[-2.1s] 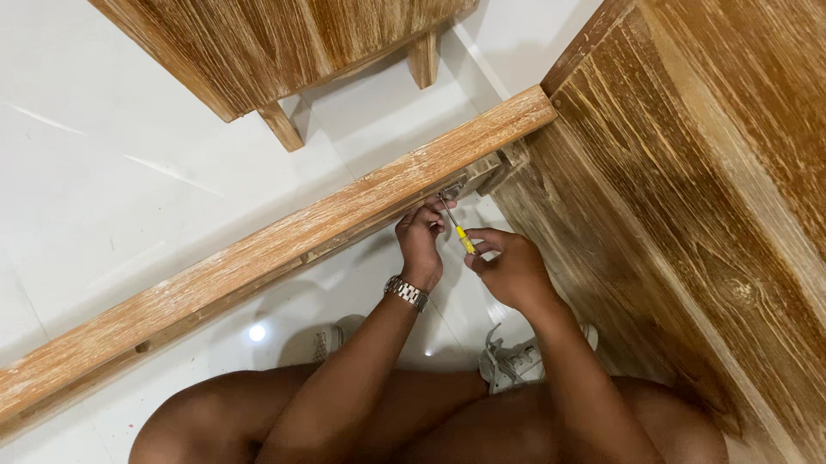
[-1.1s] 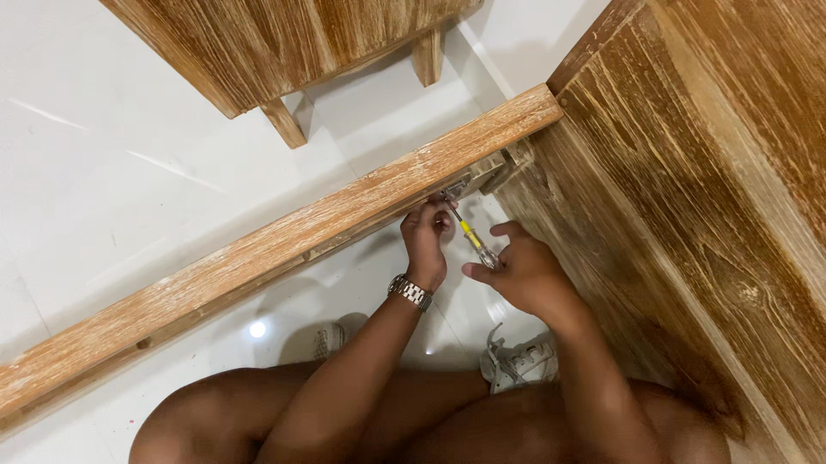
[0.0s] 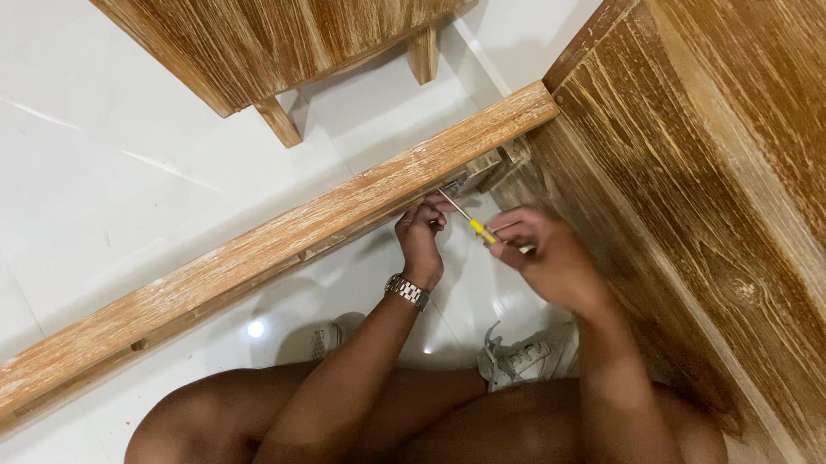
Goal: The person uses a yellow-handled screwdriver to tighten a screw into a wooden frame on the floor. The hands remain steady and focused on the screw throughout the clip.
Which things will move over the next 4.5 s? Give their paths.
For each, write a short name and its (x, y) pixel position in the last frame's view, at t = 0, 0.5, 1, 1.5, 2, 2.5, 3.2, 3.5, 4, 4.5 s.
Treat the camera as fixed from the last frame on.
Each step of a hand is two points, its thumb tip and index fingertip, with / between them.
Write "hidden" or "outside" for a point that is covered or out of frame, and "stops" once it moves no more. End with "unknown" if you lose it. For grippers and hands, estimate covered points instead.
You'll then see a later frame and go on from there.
yellow-handled screwdriver: (480, 229) (464, 237) (456, 233) (462, 224) (460, 182) (475, 244) (461, 233) (456, 232) (462, 233) (462, 175)
right hand: (496, 248)/(493, 225) (478, 253)/(466, 236) (467, 252)/(464, 235) (477, 239)/(498, 219) (453, 197)/(465, 177) (499, 267)/(490, 237) (475, 258)/(462, 237) (459, 251)/(451, 236) (462, 264)/(483, 243) (451, 216)/(482, 162)

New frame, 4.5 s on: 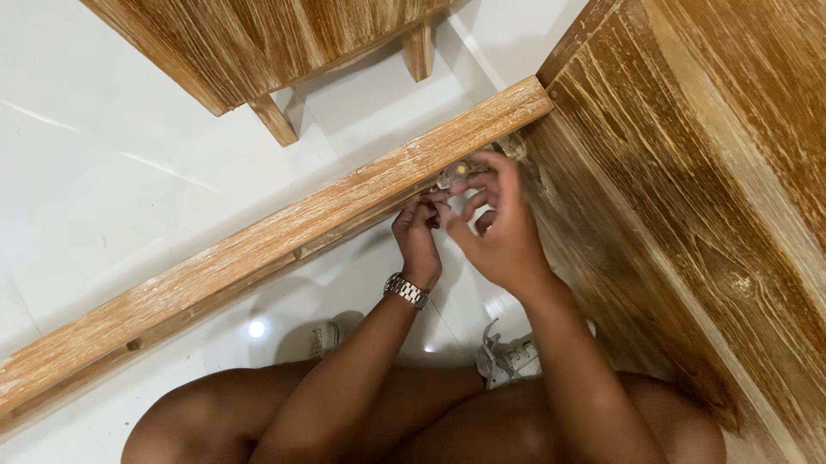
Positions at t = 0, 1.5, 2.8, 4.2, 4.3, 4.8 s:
yellow-handled screwdriver: (457, 173) (465, 235) (460, 183) (470, 233) (470, 233) (454, 235)
right hand: (446, 214)/(477, 160) (477, 256)/(466, 242) (448, 189)/(459, 169) (491, 256)/(477, 234) (490, 256)/(477, 234) (463, 256)/(460, 252)

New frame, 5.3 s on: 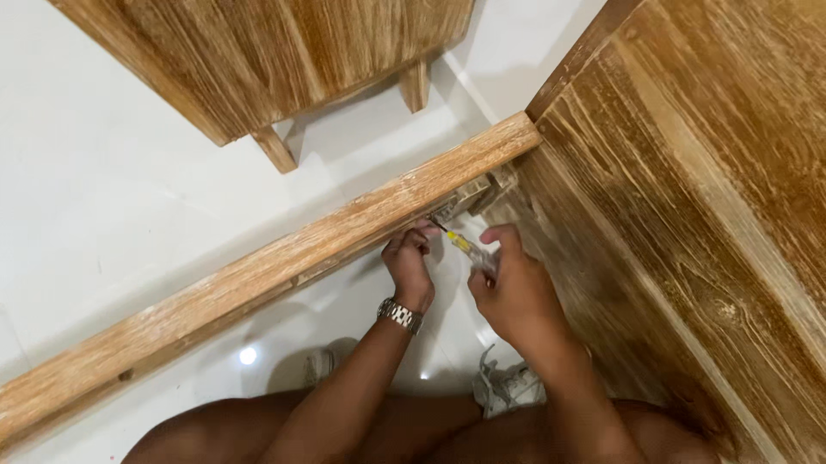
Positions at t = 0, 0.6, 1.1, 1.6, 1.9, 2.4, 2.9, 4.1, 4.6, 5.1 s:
yellow-handled screwdriver: (461, 242) (467, 212) (462, 255) (459, 255) (463, 252) (453, 259) (452, 260) (448, 259) (448, 217) (475, 256)
right hand: (481, 271)/(488, 243) (459, 210)/(475, 200) (479, 271)/(466, 254) (473, 271)/(463, 254) (477, 270)/(468, 253) (462, 280)/(454, 277) (461, 279)/(453, 275) (445, 285)/(456, 274) (441, 221)/(445, 203) (488, 269)/(494, 259)

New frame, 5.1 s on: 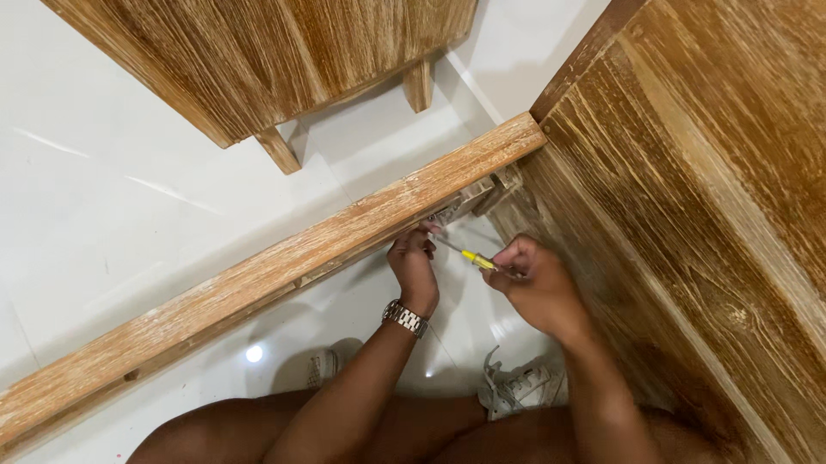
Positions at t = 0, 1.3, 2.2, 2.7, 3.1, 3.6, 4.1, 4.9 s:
yellow-handled screwdriver: (479, 260) (459, 260) (449, 257) (459, 248) (449, 210) (477, 248) (457, 263) (456, 260)
right hand: (492, 273)/(498, 263) (466, 273)/(457, 258) (452, 273)/(450, 266) (468, 274)/(487, 239) (448, 219)/(453, 201) (494, 262)/(503, 255) (469, 283)/(458, 270) (458, 286)/(473, 280)

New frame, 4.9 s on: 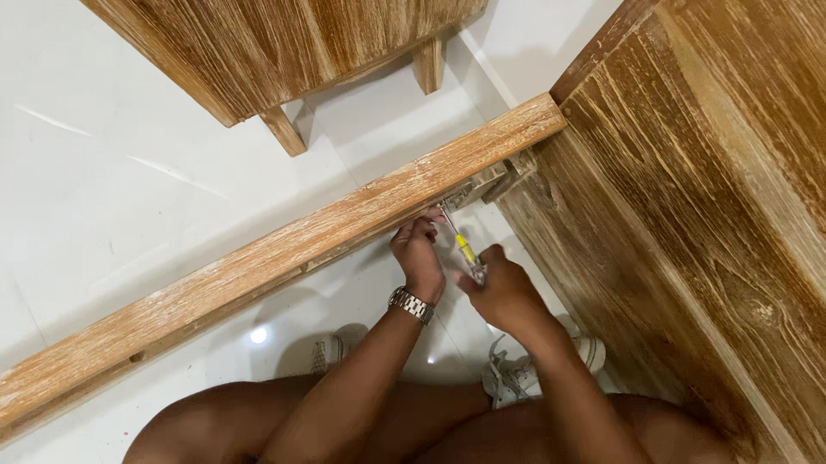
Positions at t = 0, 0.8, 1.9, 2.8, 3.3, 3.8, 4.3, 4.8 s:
yellow-handled screwdriver: (465, 247) (470, 192) (466, 250) (467, 203) (485, 218) (465, 258) (466, 253) (460, 249)
right hand: (466, 274)/(481, 269) (458, 201)/(472, 183) (476, 271)/(467, 257) (472, 250)/(491, 197) (491, 232)/(508, 224) (475, 278)/(463, 270) (479, 273)/(466, 262) (468, 275)/(466, 270)

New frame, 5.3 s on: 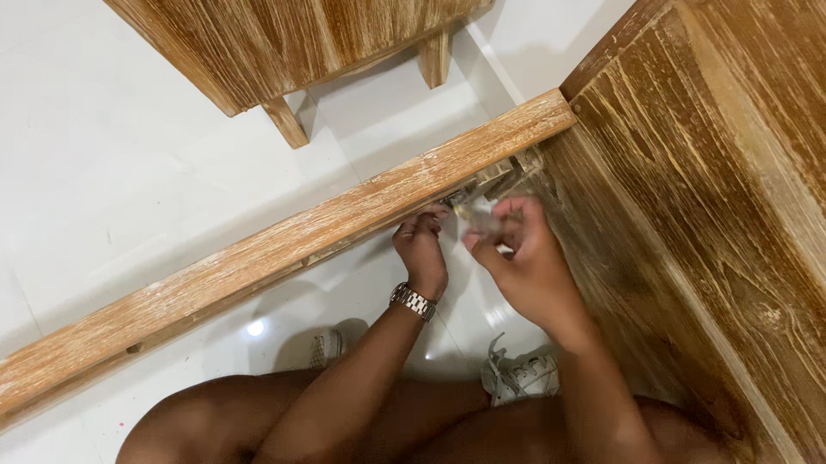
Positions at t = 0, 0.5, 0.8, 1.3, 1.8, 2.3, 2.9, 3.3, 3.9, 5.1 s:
yellow-handled screwdriver: (474, 219) (477, 206) (474, 241) (462, 253) (460, 250) (468, 246) (480, 194) (472, 238) (462, 250) (495, 204)
right hand: (473, 242)/(491, 215) (478, 218)/(490, 193) (490, 264)/(489, 238) (467, 274)/(457, 262) (466, 271)/(456, 256) (471, 261)/(487, 251) (464, 195)/(476, 178) (490, 255)/(482, 226) (472, 267)/(464, 255) (497, 209)/(513, 192)

